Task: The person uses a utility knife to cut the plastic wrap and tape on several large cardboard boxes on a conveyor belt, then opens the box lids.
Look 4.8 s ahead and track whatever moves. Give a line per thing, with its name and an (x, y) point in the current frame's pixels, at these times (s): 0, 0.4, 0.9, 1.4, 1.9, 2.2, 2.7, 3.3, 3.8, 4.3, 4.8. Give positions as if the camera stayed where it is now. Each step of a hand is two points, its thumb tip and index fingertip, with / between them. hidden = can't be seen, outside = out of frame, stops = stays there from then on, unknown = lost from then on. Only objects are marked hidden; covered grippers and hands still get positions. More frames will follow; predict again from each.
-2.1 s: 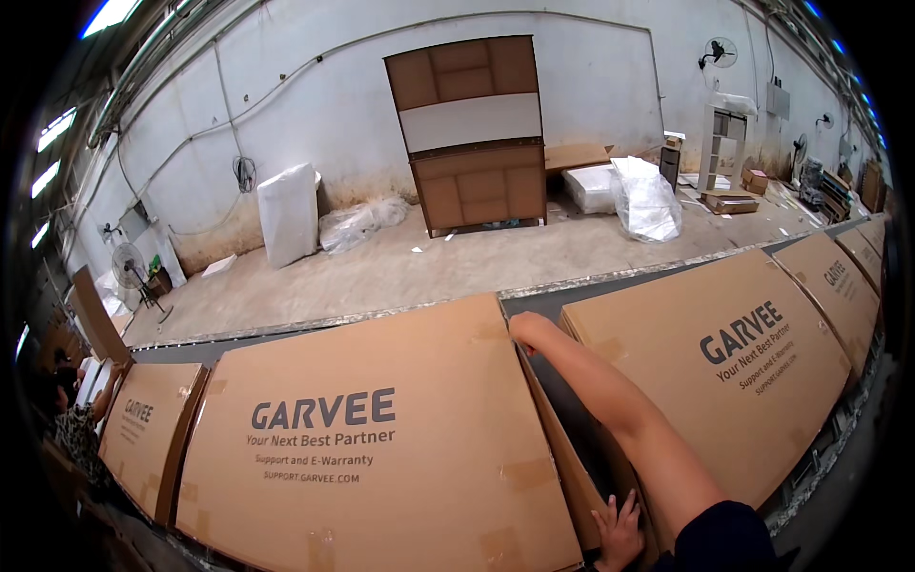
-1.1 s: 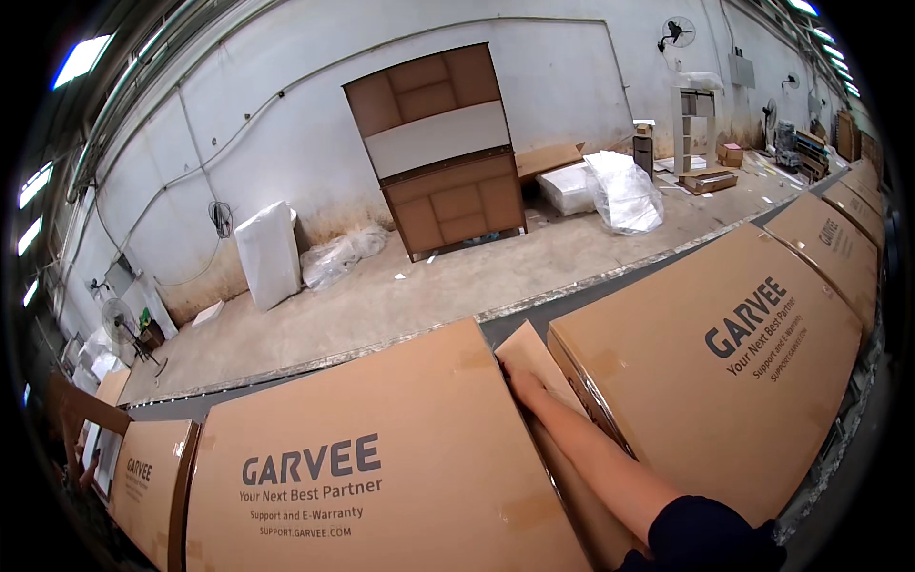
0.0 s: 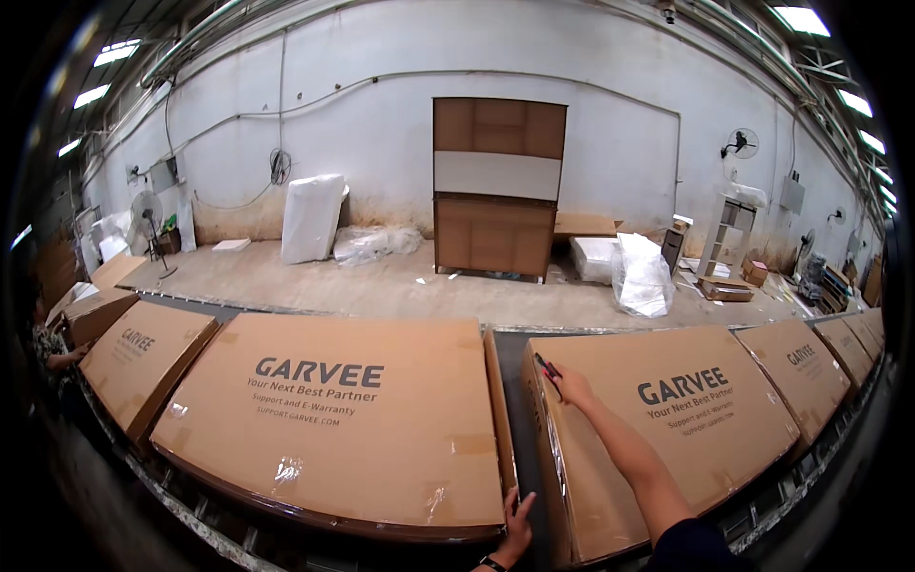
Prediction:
red and black utility knife: (548, 368) (556, 411) (566, 474) (574, 548) (574, 540) outside outside (593, 455) (524, 358) (520, 400) (516, 471)
left hand: (521, 518)/(532, 495) (544, 526)/(547, 525) (525, 537)/(519, 520) (534, 500)/(564, 482) (533, 509)/(562, 492) (536, 507)/(549, 503) (536, 505)/(543, 503) (529, 473)/(538, 469) (528, 464)/(534, 461) (509, 477)/(507, 478) (522, 506)/(518, 506)
right hand: (553, 379)/(548, 368) (534, 356)/(535, 358) (551, 467)/(554, 465) (578, 568)/(580, 554) (578, 556)/(579, 541) outside outside (599, 486)/(606, 459) (530, 366)/(532, 358) (518, 413)/(524, 398) (516, 501)/(528, 479)

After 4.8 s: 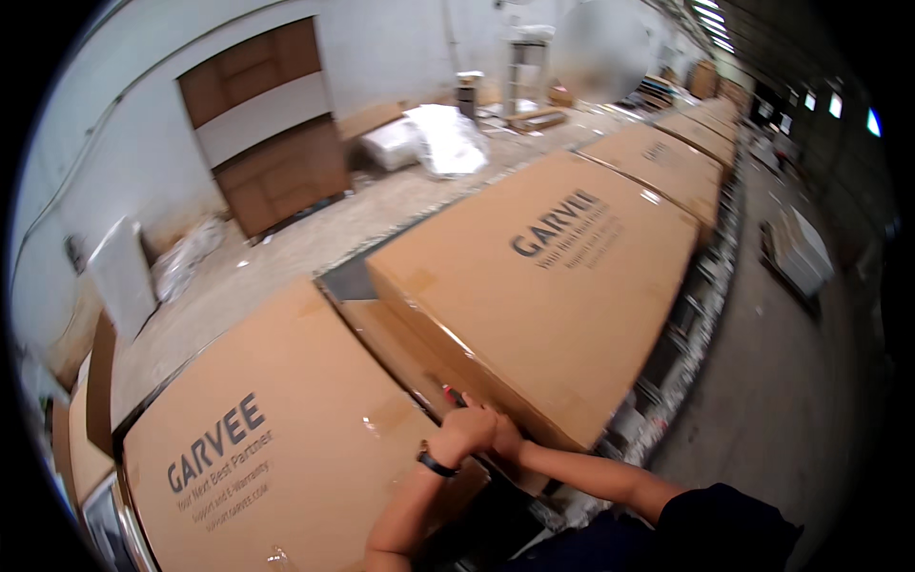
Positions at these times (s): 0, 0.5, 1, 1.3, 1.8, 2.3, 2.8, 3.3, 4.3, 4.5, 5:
red and black utility knife: (453, 396) (536, 485) (644, 456) (653, 458) (663, 460) (614, 448) (609, 443) (626, 426) (656, 351) (664, 335) (671, 308)
large GARVEE cardboard box: (543, 279) (543, 279) (548, 272) (538, 277) (549, 275) (546, 278) (541, 283) (542, 282) (539, 278) (543, 272) (553, 259)
left hand: (488, 429)/(484, 430) (537, 413)/(550, 389) (554, 454)/(519, 418) (540, 456)/(516, 425) (536, 449)/(521, 427) (539, 451)/(517, 425) (529, 469)/(523, 426) (525, 472)/(527, 429) (520, 476)/(515, 439) (532, 470)/(518, 438) (637, 378)/(626, 329)
right hand: (475, 423)/(470, 396) (553, 508)/(550, 480) (646, 484)/(654, 454) (656, 487)/(650, 456) (675, 469)/(660, 454) (638, 442)/(621, 443) (636, 436)/(618, 438) (644, 434)/(628, 429) (667, 366)/(664, 343) (675, 345)/(671, 322) (680, 330)/(674, 307)

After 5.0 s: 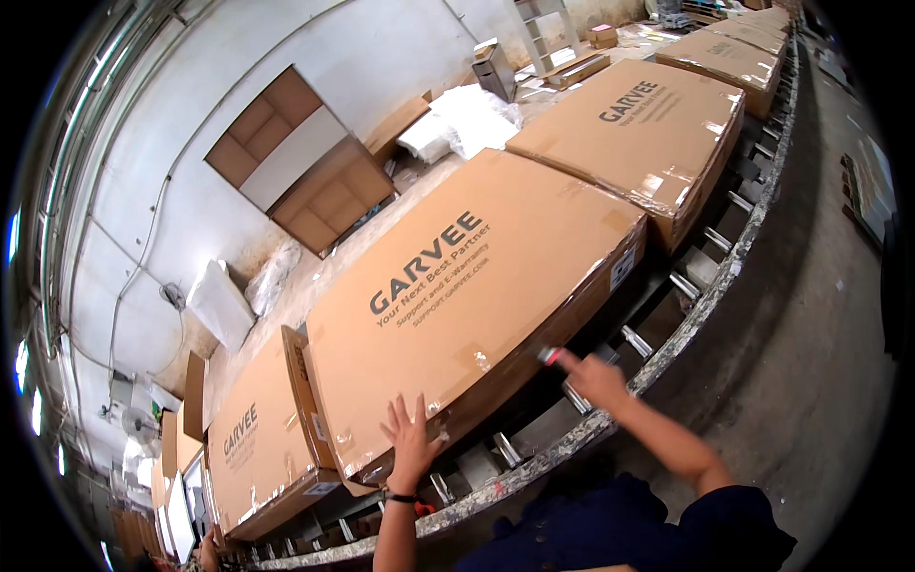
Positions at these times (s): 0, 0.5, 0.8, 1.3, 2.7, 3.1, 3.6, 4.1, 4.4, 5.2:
red and black utility knife: (553, 356) (573, 348) (585, 304) (663, 243) hidden (512, 160) (519, 162) (527, 164) (532, 165) (572, 178)
left hand: (443, 442)/(418, 398) (465, 398)/(463, 365) (454, 397)/(468, 368) (447, 394)/(447, 382) (537, 294)/(538, 290) (536, 296)/(537, 294) (539, 295)/(540, 294) (539, 302)/(538, 299) (534, 300)/(535, 298) (526, 301)/(528, 300)
right hand: (567, 385)/(557, 357) (600, 363)/(577, 340) (606, 322)/(592, 297) (675, 264)/(669, 237) (492, 153)/(493, 156) (510, 156)/(515, 159) (506, 148)/(509, 151) (514, 159)/(515, 162) (538, 164)/(539, 166) (576, 176)/(580, 181)

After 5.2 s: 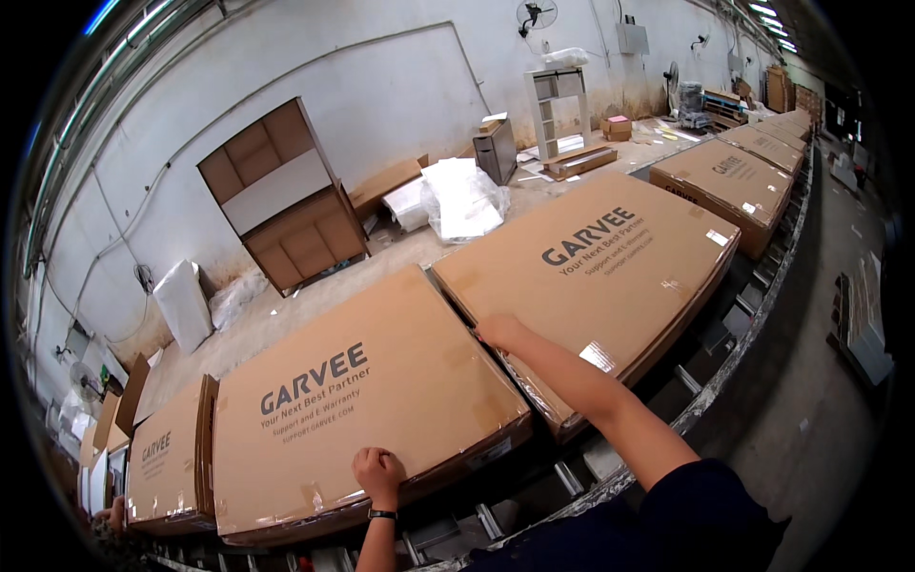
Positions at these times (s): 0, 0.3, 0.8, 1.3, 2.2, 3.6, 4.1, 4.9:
red and black utility knife: (478, 335) (493, 353) (523, 387) (549, 418) (567, 468) (544, 454) stops
left hand: (383, 456)/(385, 455) (384, 454)/(387, 455) (381, 453)/(385, 454) (385, 450)/(387, 447) (504, 395)/(504, 388) (488, 409)/(492, 408) stops
right hand: (483, 334)/(487, 339) (497, 347)/(502, 351) (532, 392)/(532, 392) (564, 432)/(556, 422) (581, 489)/(582, 463) (554, 471)/(547, 453) (555, 469)/(547, 452) (555, 478)/(549, 450)

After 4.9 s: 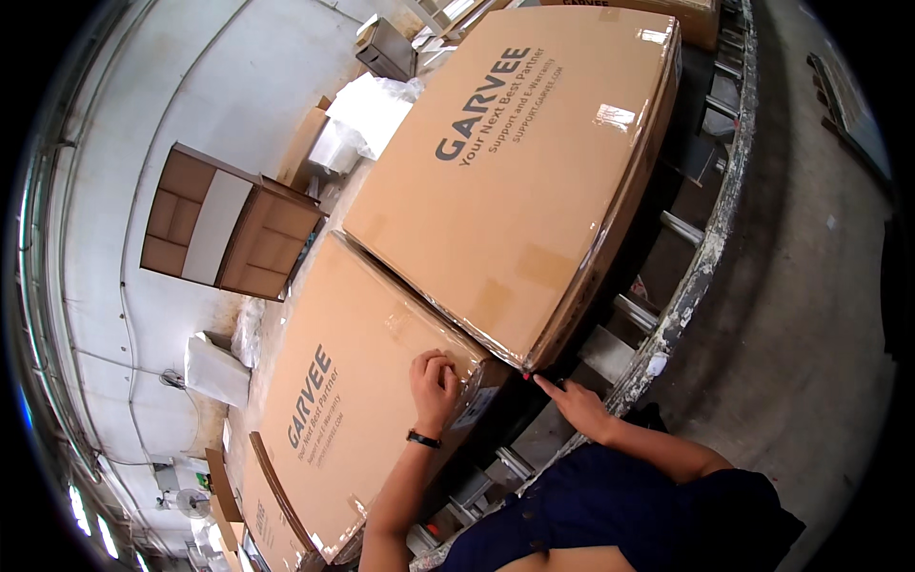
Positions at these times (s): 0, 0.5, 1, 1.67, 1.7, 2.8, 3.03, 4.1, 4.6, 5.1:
red and black utility knife: (535, 376) (545, 376) (550, 369) (360, 238) (358, 233) (400, 254) (409, 259) (614, 406) (534, 440) (585, 379)
large GARVEE cardboard box: (353, 393) (353, 393) (353, 393) (353, 393) (353, 393) (353, 393) (353, 393) (350, 398) (331, 418) (307, 389)
left hand: (449, 370)/(448, 365) (481, 380)/(473, 348) (466, 377)/(448, 341) (411, 397)/(394, 381) (410, 398)/(394, 383) (432, 392)/(421, 381) (408, 387)/(396, 376) (409, 472)/(388, 455) (276, 468)/(267, 462) (147, 396)/(145, 394)
right hand: (562, 400)/(538, 377) (568, 397)/(548, 374) (582, 384)/(556, 354) (367, 240)/(361, 236) (365, 240)/(359, 236) (380, 254)/(382, 247) (410, 269)/(414, 258) (626, 417)/(615, 394) (550, 454)/(539, 427) (584, 398)/(591, 376)

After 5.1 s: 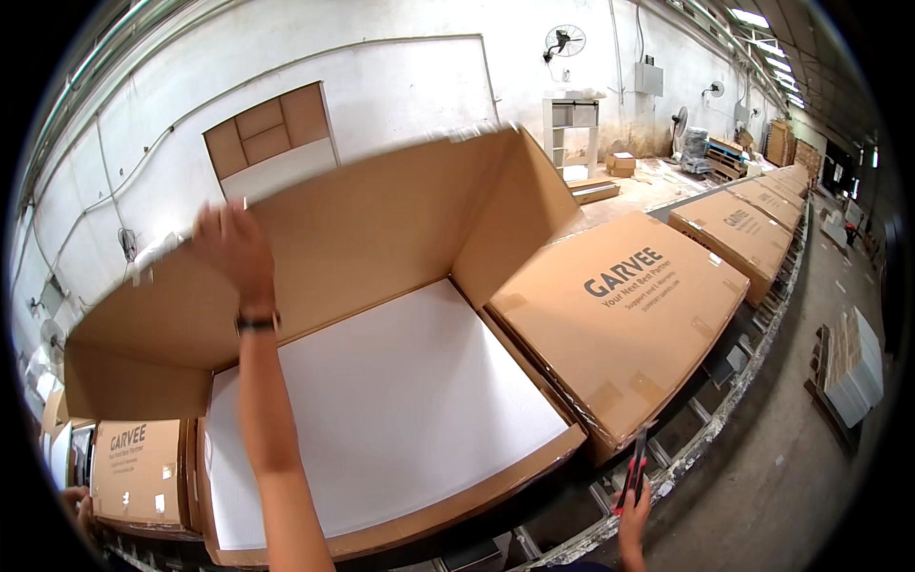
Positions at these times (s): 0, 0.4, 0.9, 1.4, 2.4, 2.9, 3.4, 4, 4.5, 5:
red and black utility knife: (633, 476) (608, 328) (491, 290) hidden hidden (617, 447) (642, 497) (613, 489) (611, 485) (602, 496)
large GARVEE cardboard box: (365, 379) (372, 403) (373, 389) (372, 391) (379, 423) stops
left hand: (239, 213)/(233, 209) (384, 517)/(382, 507) (313, 481)/(310, 478) (330, 500)/(323, 496) (352, 498)/(356, 491) (431, 544)/(438, 532) (587, 467)/(604, 442) (576, 454)/(593, 445) (581, 450)/(593, 444) (580, 447)/(593, 442)
right hand: (629, 490)/(636, 476) (613, 343)/(611, 336) (497, 290)/(493, 293) (481, 300)/(482, 300) (611, 433)/(620, 435) (629, 462)/(621, 448) (645, 517)/(650, 496) (612, 511)/(622, 492) (609, 509)/(619, 488) (600, 519)/(606, 497)

